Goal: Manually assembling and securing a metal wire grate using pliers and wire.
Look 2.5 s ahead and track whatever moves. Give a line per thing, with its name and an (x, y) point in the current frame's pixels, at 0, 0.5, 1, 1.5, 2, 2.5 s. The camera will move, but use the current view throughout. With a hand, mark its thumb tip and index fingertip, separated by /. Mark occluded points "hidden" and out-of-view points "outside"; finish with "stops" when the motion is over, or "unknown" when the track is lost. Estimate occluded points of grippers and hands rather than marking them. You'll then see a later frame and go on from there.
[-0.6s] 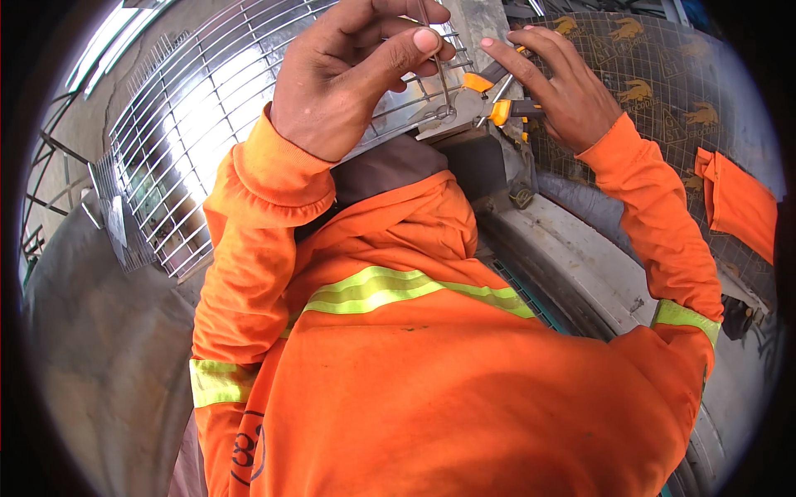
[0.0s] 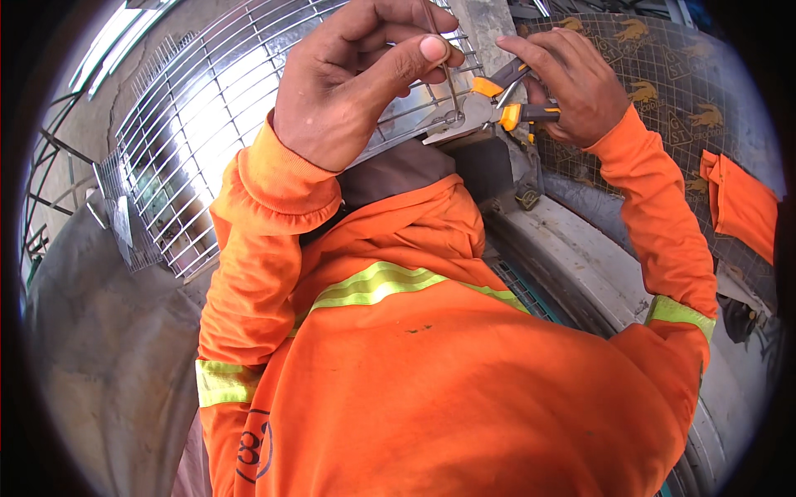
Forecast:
yellow and black pliers: (514, 98) (508, 100) (523, 101) (536, 102) (544, 79) (539, 72)
left hand: (431, 44)/(429, 25) (423, 52)/(423, 30) (533, 133)/(540, 45) (506, 94)/(527, 19) (501, 101)/(528, 18) (492, 100)/(515, 20)
right hand: (538, 78)/(507, 46) (536, 82)/(509, 48) (532, 101)/(527, 62) (533, 105)/(542, 36) (604, 62)/(546, 29) (573, 49)/(550, 36)

